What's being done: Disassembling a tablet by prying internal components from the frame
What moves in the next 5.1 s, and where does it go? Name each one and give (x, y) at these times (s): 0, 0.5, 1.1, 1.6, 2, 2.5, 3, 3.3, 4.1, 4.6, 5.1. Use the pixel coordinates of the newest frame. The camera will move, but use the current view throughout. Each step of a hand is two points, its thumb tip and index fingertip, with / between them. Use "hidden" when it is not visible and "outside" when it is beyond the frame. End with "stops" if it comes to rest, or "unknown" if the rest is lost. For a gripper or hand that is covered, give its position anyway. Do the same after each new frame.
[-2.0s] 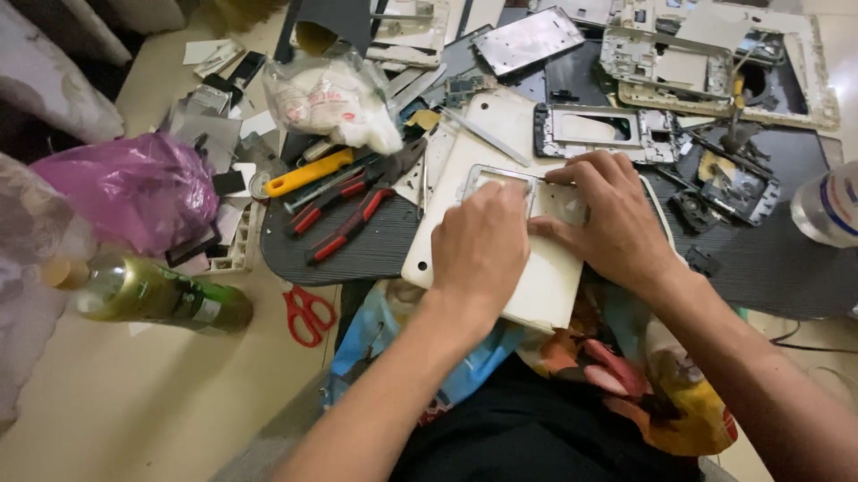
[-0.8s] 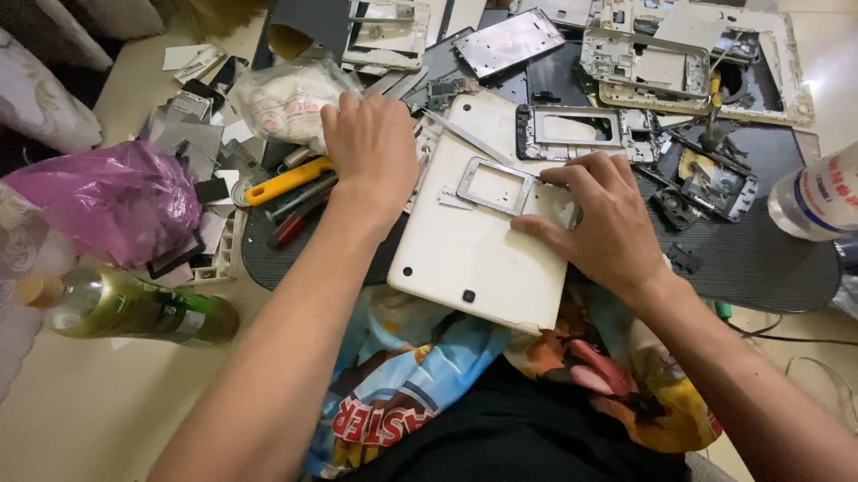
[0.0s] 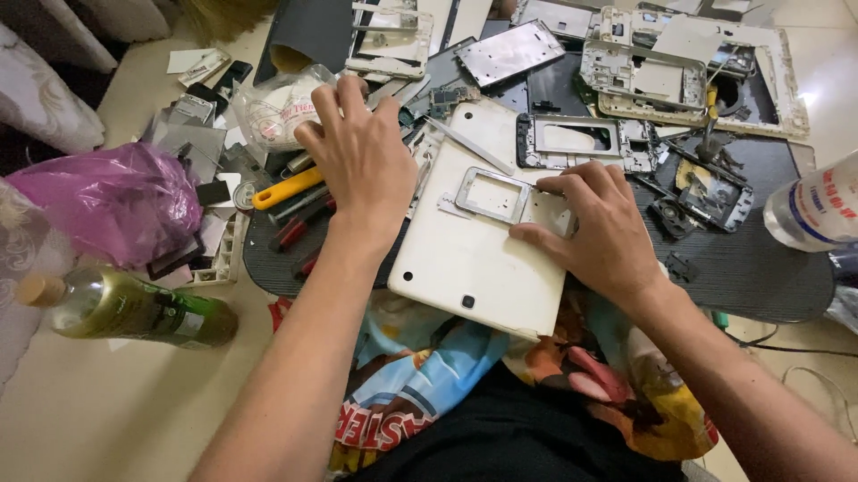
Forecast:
small silver phone frame: (516, 204) (520, 201) (521, 202) (538, 224) (528, 218) (519, 210) (528, 208) (533, 211) (525, 205) (531, 211) (530, 209)
small dark sandpaper piece: hidden hidden (427, 82) (543, 191) (538, 195) hidden hidden hidden hidden hidden hidden
left hand: (373, 134)/(388, 121) (389, 132)/(397, 146) (423, 93)/(420, 88) (538, 189)/(539, 190) (551, 209)/(545, 181) (499, 198)/(505, 194) (527, 214)/(510, 206) (546, 217)/(514, 200) (513, 215)/(512, 222) (519, 201)/(518, 211) (545, 221)/(513, 212)
right hand: (512, 233)/(545, 186) (514, 234)/(547, 184) (513, 234)/(549, 174) (537, 203)/(554, 188) (546, 205)/(553, 203) (508, 229)/(542, 191) (514, 234)/(537, 185) stops

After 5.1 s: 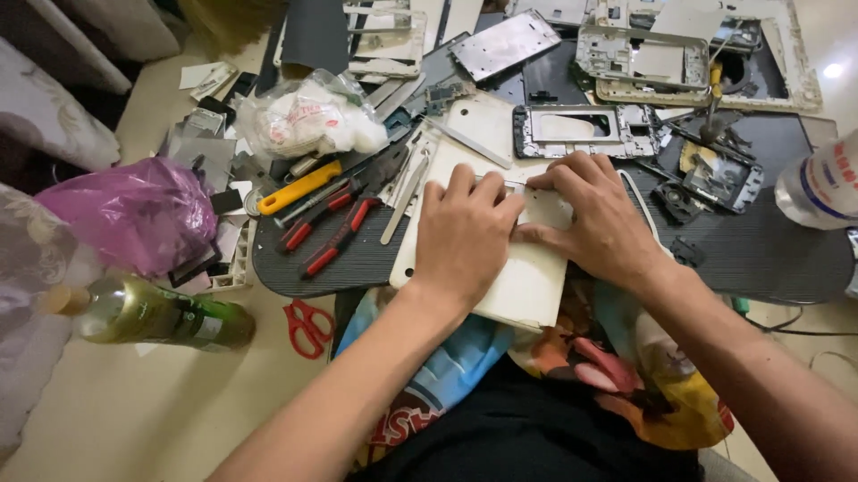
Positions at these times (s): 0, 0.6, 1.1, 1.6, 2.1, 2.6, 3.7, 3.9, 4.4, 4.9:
left hand: (540, 217)/(509, 210) (528, 214)/(504, 217) (533, 198)/(513, 206) (532, 204)/(512, 205) (517, 202)/(511, 212) (510, 204)/(509, 212) (515, 191)/(515, 194) (512, 217)/(509, 221) (516, 188)/(514, 192) (508, 185)/(512, 196)

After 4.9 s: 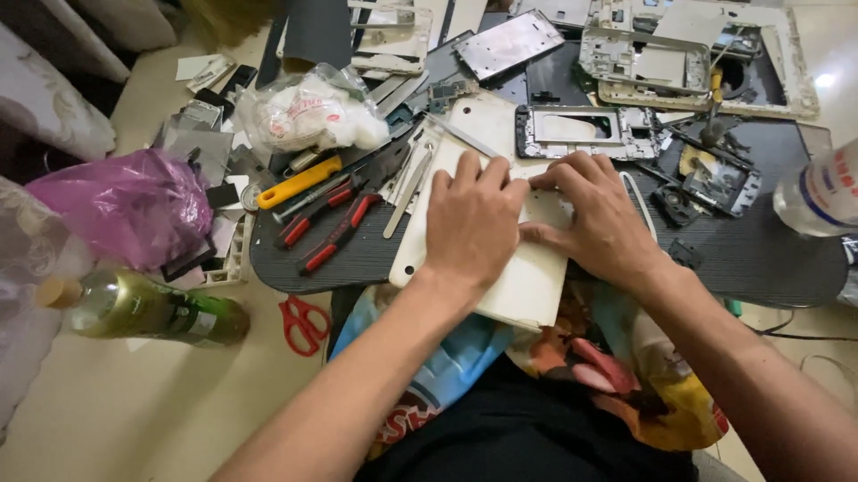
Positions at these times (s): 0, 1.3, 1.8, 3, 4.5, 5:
left hand: (515, 183)/(518, 194) (502, 181)/(498, 180) (525, 196)/(516, 197) (539, 196)/(521, 190) (524, 195)/(521, 199) (527, 212)/(513, 205)

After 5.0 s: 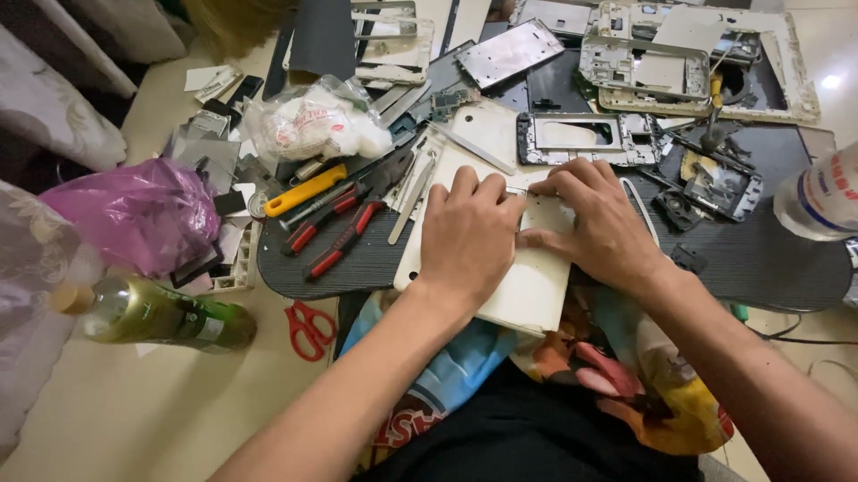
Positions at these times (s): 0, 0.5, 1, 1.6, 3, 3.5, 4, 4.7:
small dark sandpaper piece: hidden hidden hidden hidden (483, 199) (512, 187) (527, 202) hidden
left hand: (526, 217)/(513, 210) (545, 222)/(516, 196) (544, 225)/(514, 208) (530, 201)/(512, 195) (505, 192)/(511, 196) (508, 193)/(512, 179) (523, 214)/(522, 199) (506, 189)/(514, 189)
right hand: (516, 239)/(534, 189) (516, 238)/(536, 191) (517, 239)/(532, 190) (514, 241)/(533, 192) (518, 238)/(534, 187) (530, 209)/(536, 190) (539, 203)/(541, 203) (519, 231)/(548, 193)

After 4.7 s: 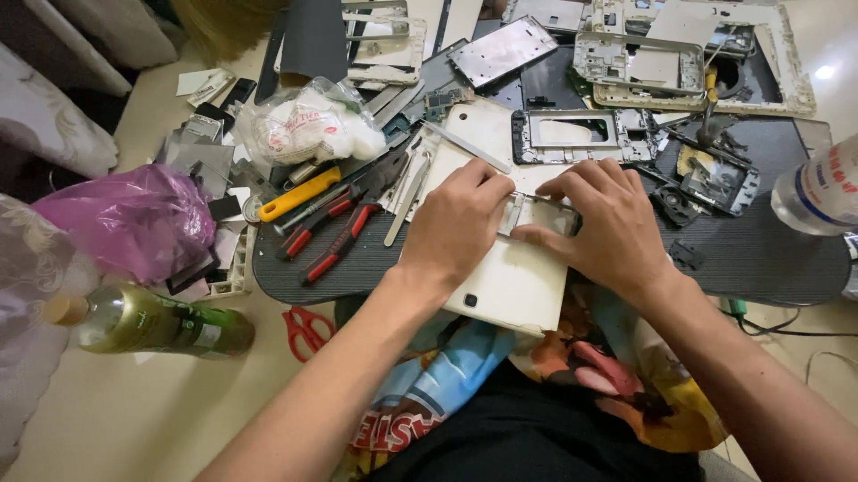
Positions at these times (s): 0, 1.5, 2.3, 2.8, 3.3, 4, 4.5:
small silver phone frame: (520, 216) (532, 212) (528, 212) (531, 212) (534, 212) (534, 212) (541, 218)
left hand: (502, 190)/(510, 190) (518, 193)/(509, 189) (499, 204)/(512, 197) (544, 216)/(512, 191) (541, 198)/(516, 193) (516, 195)/(519, 191) (537, 212)/(540, 207)
right hand: (516, 232)/(545, 193) (520, 238)/(534, 191) (517, 237)/(529, 189) (520, 236)/(533, 189) (520, 236)/(536, 190) (524, 237)/(538, 190) (530, 236)/(537, 170)

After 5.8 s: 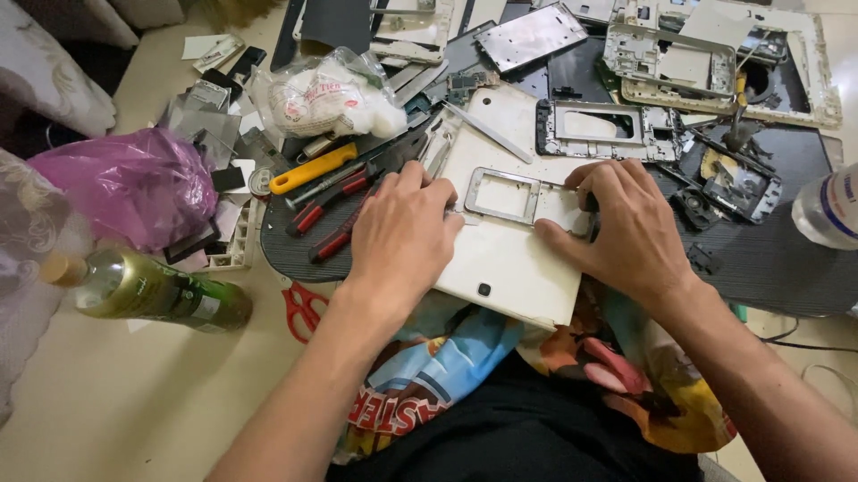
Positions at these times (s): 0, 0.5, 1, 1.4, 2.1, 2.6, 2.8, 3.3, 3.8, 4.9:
small flat metal plate: (463, 217) (451, 214) (507, 168) (523, 170) (528, 173) stops
left hand: (456, 215)/(447, 206) (446, 221)/(438, 219) (497, 183)/(501, 194) (511, 176)/(512, 192) (520, 176)/(515, 191) stops

